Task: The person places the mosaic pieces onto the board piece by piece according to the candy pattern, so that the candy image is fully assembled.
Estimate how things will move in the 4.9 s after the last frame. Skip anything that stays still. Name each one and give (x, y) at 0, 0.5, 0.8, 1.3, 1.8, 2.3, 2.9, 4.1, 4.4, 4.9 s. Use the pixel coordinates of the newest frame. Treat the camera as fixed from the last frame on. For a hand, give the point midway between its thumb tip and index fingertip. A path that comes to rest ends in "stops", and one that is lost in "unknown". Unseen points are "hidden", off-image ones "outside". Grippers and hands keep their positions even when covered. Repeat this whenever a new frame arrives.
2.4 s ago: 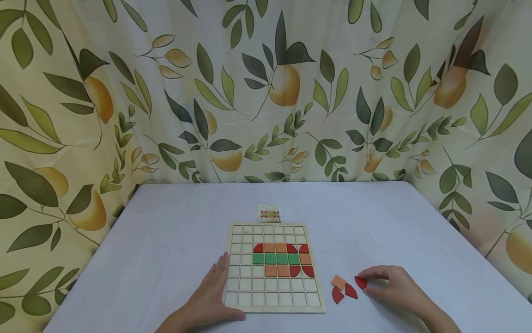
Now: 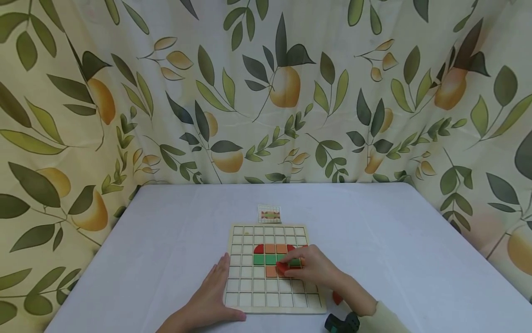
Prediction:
red quarter-circle mosaic piece: (282, 268) (270, 271) (264, 271) (261, 271) stops
right hand: (290, 269) (276, 272) (271, 273) (268, 273) (267, 272) (268, 272) (271, 270) (326, 272) (337, 277) (352, 286)

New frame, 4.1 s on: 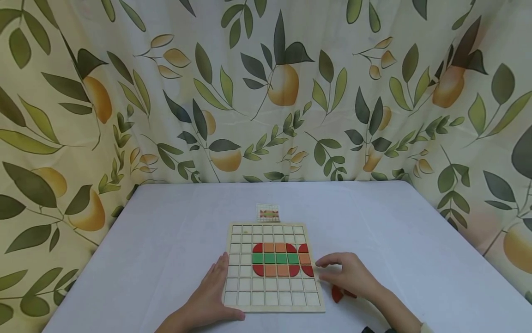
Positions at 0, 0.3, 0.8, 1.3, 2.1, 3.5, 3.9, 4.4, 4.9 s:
red quarter-circle mosaic piece: (350, 293) (350, 293) (348, 287) (349, 288) (346, 275) (314, 257) (301, 254) (289, 251) (278, 249)
right hand: (325, 271) (336, 275) (350, 285) (353, 287) (352, 275) (318, 256) (306, 254) (293, 250) (283, 249)

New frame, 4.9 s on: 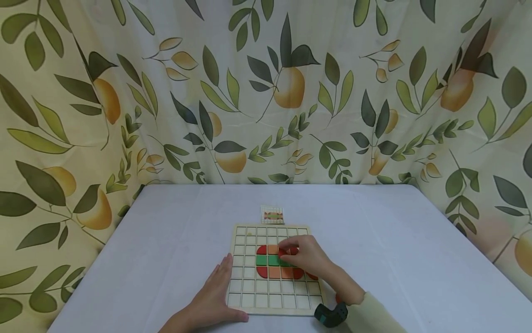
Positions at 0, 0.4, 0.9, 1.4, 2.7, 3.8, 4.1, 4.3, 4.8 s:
red quarter-circle mosaic piece: (283, 252) (270, 251) (261, 250) (255, 249) (249, 248) stops
right hand: (287, 251) (275, 251) (267, 251) (260, 248) (255, 248) (271, 251) (284, 254) (294, 257) (313, 258)

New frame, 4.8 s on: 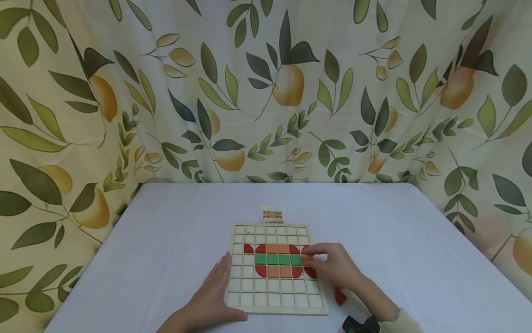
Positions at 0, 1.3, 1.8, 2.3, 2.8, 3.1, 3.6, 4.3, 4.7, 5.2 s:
orange square mosaic piece: (337, 285) (336, 280) (334, 276) (322, 271) (311, 266) (304, 263) (290, 260) (267, 258) (255, 258) (252, 259)
right hand: (312, 257) (344, 278) (340, 275) (327, 269) (316, 265) (310, 264) (296, 258) (274, 257) (263, 257) (260, 260)

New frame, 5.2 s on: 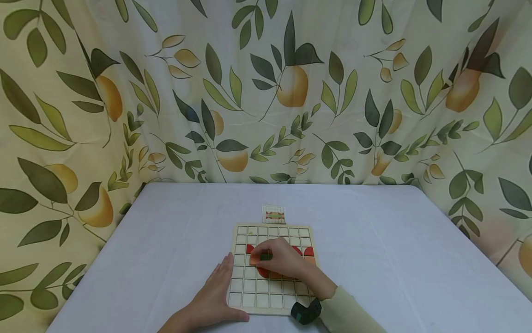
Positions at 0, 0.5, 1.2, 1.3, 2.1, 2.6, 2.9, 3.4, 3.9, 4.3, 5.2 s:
red quarter-circle mosaic piece: (343, 300) (343, 300) (343, 300) (343, 300) (343, 300) (343, 300) (343, 300) (343, 300) (343, 300) (342, 296) (337, 276)
right hand: (262, 261) (259, 260) (258, 259) (258, 259) (292, 257) (311, 261) (320, 265) (336, 276) (344, 289) (344, 296) (342, 278)

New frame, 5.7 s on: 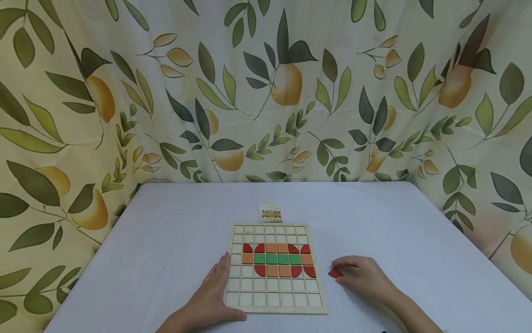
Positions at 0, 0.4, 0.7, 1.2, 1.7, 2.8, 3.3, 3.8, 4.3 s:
red quarter-circle mosaic piece: (335, 273) (335, 273) (328, 271) (315, 269) (298, 269) (257, 270) (253, 271) (252, 271) (249, 270)
right hand: (342, 272) (343, 272) (336, 269) (321, 266) (305, 265) (264, 269) (260, 270) (259, 270) (255, 269)

